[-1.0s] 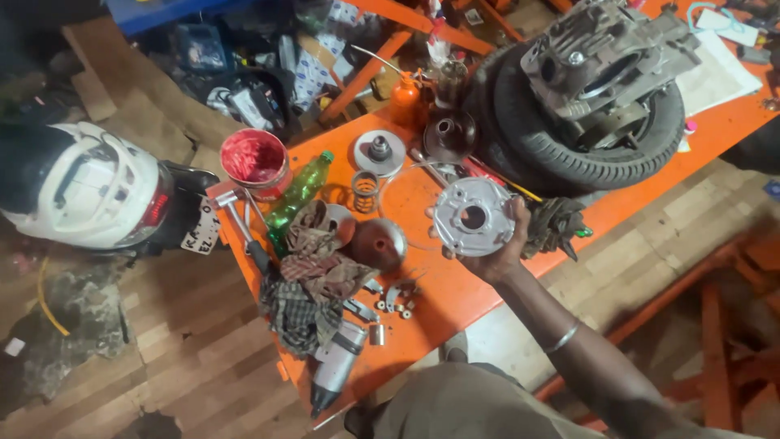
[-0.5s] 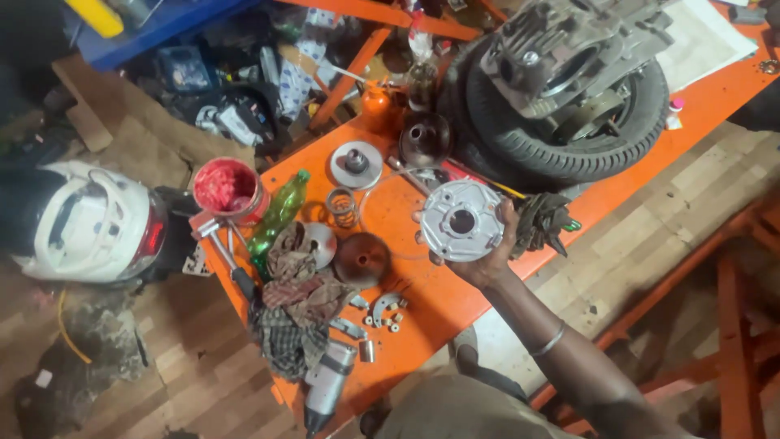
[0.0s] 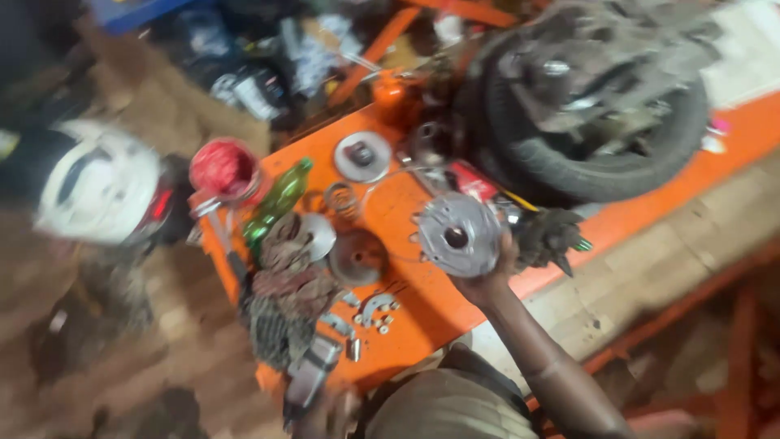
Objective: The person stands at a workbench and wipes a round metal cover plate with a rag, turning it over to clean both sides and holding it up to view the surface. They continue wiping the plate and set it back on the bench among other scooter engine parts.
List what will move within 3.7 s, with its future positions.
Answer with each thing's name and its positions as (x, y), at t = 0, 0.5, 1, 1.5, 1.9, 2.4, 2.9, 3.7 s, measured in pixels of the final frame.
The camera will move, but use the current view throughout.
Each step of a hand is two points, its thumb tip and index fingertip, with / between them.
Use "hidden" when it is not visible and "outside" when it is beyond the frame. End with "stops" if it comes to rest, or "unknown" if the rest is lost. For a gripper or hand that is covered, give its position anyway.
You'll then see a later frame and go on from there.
round silver metal cover plate: (457, 235) (329, 329) (271, 353) (386, 312) (392, 390) (473, 279) (472, 260) (450, 283)
reddish-brown checked rag: (291, 271) (291, 271) (318, 272) (340, 278) (298, 295) (323, 285) stops
left hand: (353, 373)/(362, 372) (271, 324)/(322, 269) (213, 378)/(246, 311) (364, 312)/(379, 277) (360, 399)/(383, 349) (429, 376)/(429, 366) (441, 369)/(437, 358) (442, 295)/(421, 272)
right hand: (509, 226)/(442, 209) (391, 257)/(388, 245) (336, 247)/(331, 244) (370, 251)/(365, 242) (348, 286)/(323, 240) (486, 280)/(476, 276) (496, 262)/(490, 256) (485, 244)/(482, 238)

